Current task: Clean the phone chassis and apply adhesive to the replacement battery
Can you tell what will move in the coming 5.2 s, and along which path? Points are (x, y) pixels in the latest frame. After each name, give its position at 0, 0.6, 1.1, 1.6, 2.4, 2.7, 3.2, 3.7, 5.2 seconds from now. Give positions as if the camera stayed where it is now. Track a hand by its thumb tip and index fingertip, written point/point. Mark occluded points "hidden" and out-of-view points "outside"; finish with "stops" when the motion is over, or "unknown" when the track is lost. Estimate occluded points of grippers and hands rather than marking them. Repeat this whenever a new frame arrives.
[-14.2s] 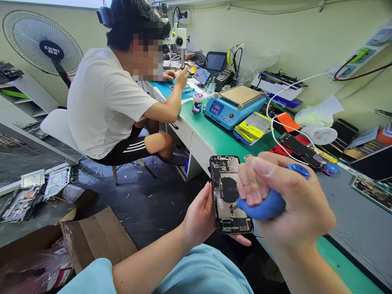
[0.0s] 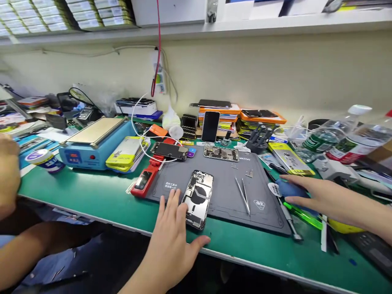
open phone chassis: (198, 198) (192, 205) (187, 205) (177, 209) (179, 215) (179, 214) (182, 208) (182, 209) (187, 194)
blue rubber air blower: (291, 190) (227, 204) (232, 189) (201, 209) (198, 197) (198, 196) (207, 196) (205, 192) hidden
left hand: (197, 227)/(190, 212) (187, 236)/(183, 218) (184, 237)/(169, 230) (182, 238)/(163, 235) (185, 239)/(162, 231) (184, 239)/(161, 231) (184, 238)/(162, 231) (185, 237)/(162, 230) (169, 196)/(170, 195)

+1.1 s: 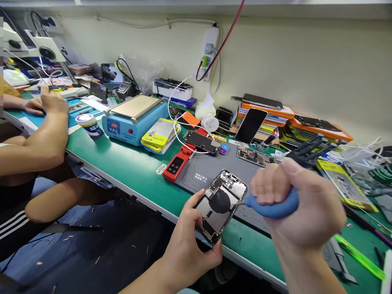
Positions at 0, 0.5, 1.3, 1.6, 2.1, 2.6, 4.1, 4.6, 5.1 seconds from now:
open phone chassis: (220, 206) (209, 207) (210, 213) (210, 212) (213, 207) (213, 208) (214, 193) stops
blue rubber air blower: (274, 203) (235, 215) (230, 200) (230, 199) (241, 202) (238, 197) hidden hidden (306, 257)
left hand: (212, 237)/(202, 227) (213, 238)/(199, 231) (216, 240)/(196, 226) (215, 240)/(196, 226) (215, 238)/(196, 226) (215, 238)/(196, 225) (198, 190)/(205, 191) (197, 190)/(206, 190) (177, 186)/(182, 185)
right hand: (279, 157)/(278, 197) (214, 171)/(221, 216) (211, 167)/(214, 204) (212, 168)/(215, 203) (225, 166)/(230, 202) (229, 165)/(229, 198) unknown

